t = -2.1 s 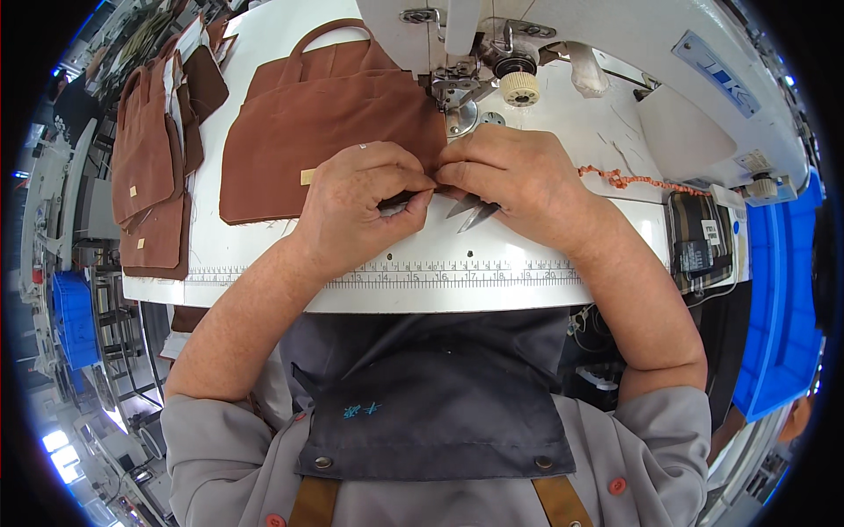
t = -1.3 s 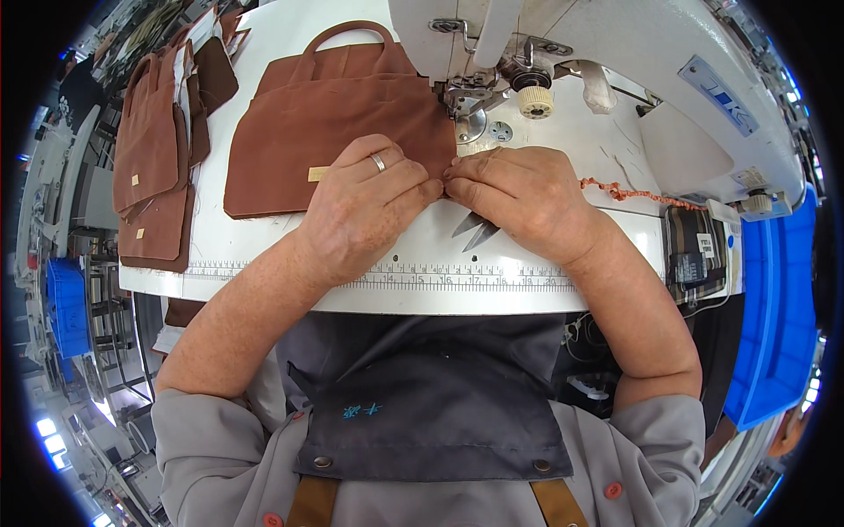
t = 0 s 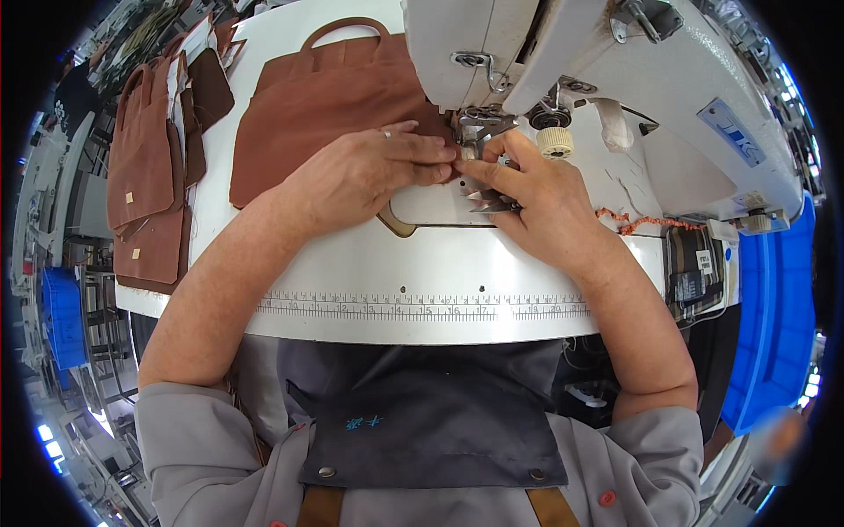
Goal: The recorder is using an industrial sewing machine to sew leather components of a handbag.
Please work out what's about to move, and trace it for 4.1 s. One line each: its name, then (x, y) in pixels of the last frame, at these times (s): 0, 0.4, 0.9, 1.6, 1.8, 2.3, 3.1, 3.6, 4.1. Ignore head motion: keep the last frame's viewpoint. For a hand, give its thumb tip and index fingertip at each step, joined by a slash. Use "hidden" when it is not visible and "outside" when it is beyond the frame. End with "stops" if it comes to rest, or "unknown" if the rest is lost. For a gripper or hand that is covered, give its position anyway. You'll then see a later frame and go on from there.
brown leather handbag panel: (340, 116) (337, 98) (330, 99) (325, 101) (309, 160) (339, 232) (347, 240) (349, 254) (350, 269)
metal thread snips on orange cord: (498, 202) (498, 198) (500, 199) (498, 194) (501, 195) (495, 194) (510, 182) (493, 392) (483, 346)
left hand: (405, 180)/(447, 175) (407, 144)/(446, 142) (408, 141)/(443, 137) (405, 149)/(447, 139) (417, 194)/(435, 156) (433, 236)/(450, 160) (454, 229)/(456, 146) (439, 361)/(454, 275) (376, 340)/(370, 338)
right hand: (491, 210)/(464, 169) (498, 207)/(472, 155) (496, 207)/(474, 156) (499, 204)/(473, 154) (494, 202)/(472, 152) (496, 200)/(467, 149) (504, 190)/(488, 163) (464, 375)/(469, 363) (428, 346)/(429, 349)

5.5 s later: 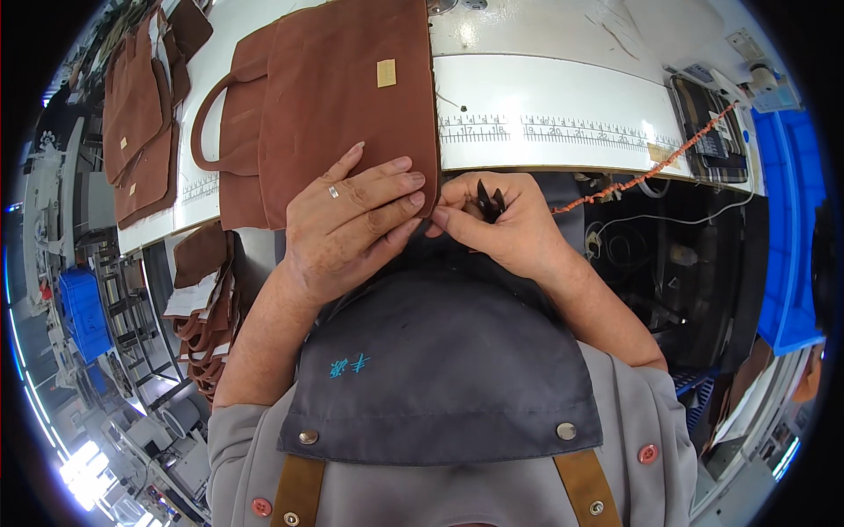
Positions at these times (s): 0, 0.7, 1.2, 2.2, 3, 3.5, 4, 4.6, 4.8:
brown leather handbag panel: (336, 116) (335, 113) (325, 112) (328, 109) (328, 43) (319, 2) (322, 1) outside outside
metal thread snips on orange cord: (491, 206) (487, 209) (497, 232) (481, 244) (467, 137) (461, 58) (486, 59) (480, 54) (476, 49)
left hand: (405, 213)/(418, 198) (415, 219)/(427, 193) (409, 194)/(420, 161) (327, 195)/(347, 142) (333, 121)/(356, 73) (321, 49)/(356, 15) (385, 65)/(423, 33) (384, 57)/(420, 24) (385, 37)/(417, 8)
right hand: (436, 217)/(432, 220) (437, 222)/(436, 224) (450, 202)/(454, 184) (456, 197)/(449, 186) (462, 121)/(454, 104) (449, 56)/(434, 38) (470, 60)/(445, 38) (473, 63)/(450, 34) (469, 54)/(442, 19)

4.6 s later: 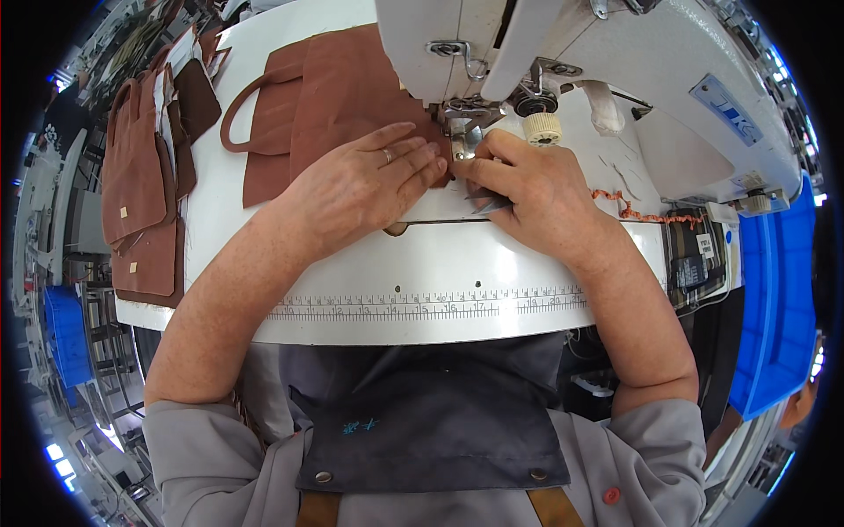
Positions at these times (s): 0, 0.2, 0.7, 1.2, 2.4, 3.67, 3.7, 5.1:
brown leather handbag panel: (343, 112) (338, 103) (333, 100) (325, 118) (302, 156) (347, 246) (348, 246) (347, 231)
metal thread snips on orange cord: (493, 199) (490, 190) (491, 186) (489, 189) (482, 182) (485, 184) (486, 183) hidden
left hand: (400, 193)/(439, 160) (402, 169)/(438, 138) (399, 161)/(433, 128) (400, 172)/(431, 132) (413, 170)/(432, 122) (429, 197)/(434, 132) (429, 194)/(433, 131) (424, 227)/(419, 206)
right hand: (485, 205)/(468, 176) (481, 193)/(461, 153) (483, 192)/(461, 147) (483, 193)/(454, 147) (477, 190)/(457, 147) (481, 186)/(463, 146) (482, 184)/(465, 146) (488, 215)/(485, 210)

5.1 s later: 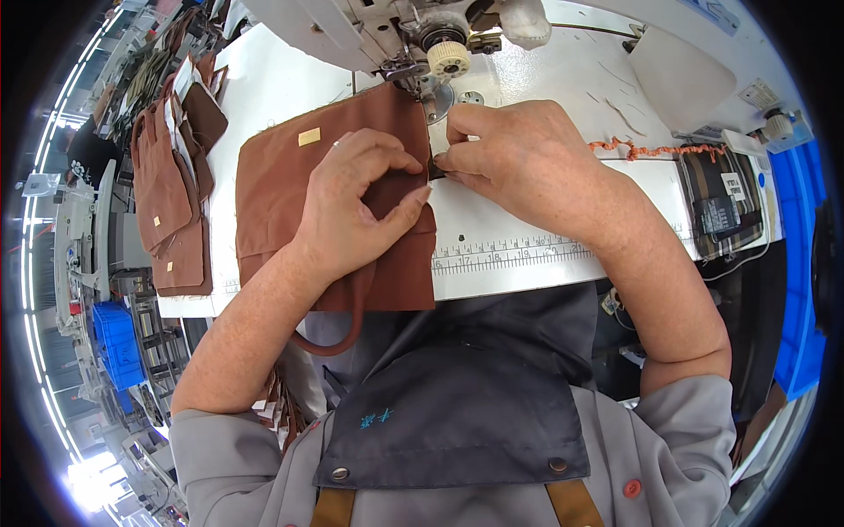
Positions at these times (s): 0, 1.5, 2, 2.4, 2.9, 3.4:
brown leather handbag panel: (336, 204) (329, 169) (326, 168) (329, 168) (327, 145) (324, 144)
metal thread snips on orange cord: hidden (444, 124) (471, 113) (472, 166) (482, 146) (470, 157)
left hand: (412, 192)/(403, 171) (418, 168)/(417, 129) (417, 177)/(425, 131) (413, 177)/(415, 140) (414, 148)/(411, 113) (410, 147)/(405, 143)
right hand: (474, 170)/(472, 167) (454, 126)/(462, 122) (470, 134)/(457, 103) (477, 158)/(444, 130) (475, 151)/(451, 115) (450, 177)/(441, 141)

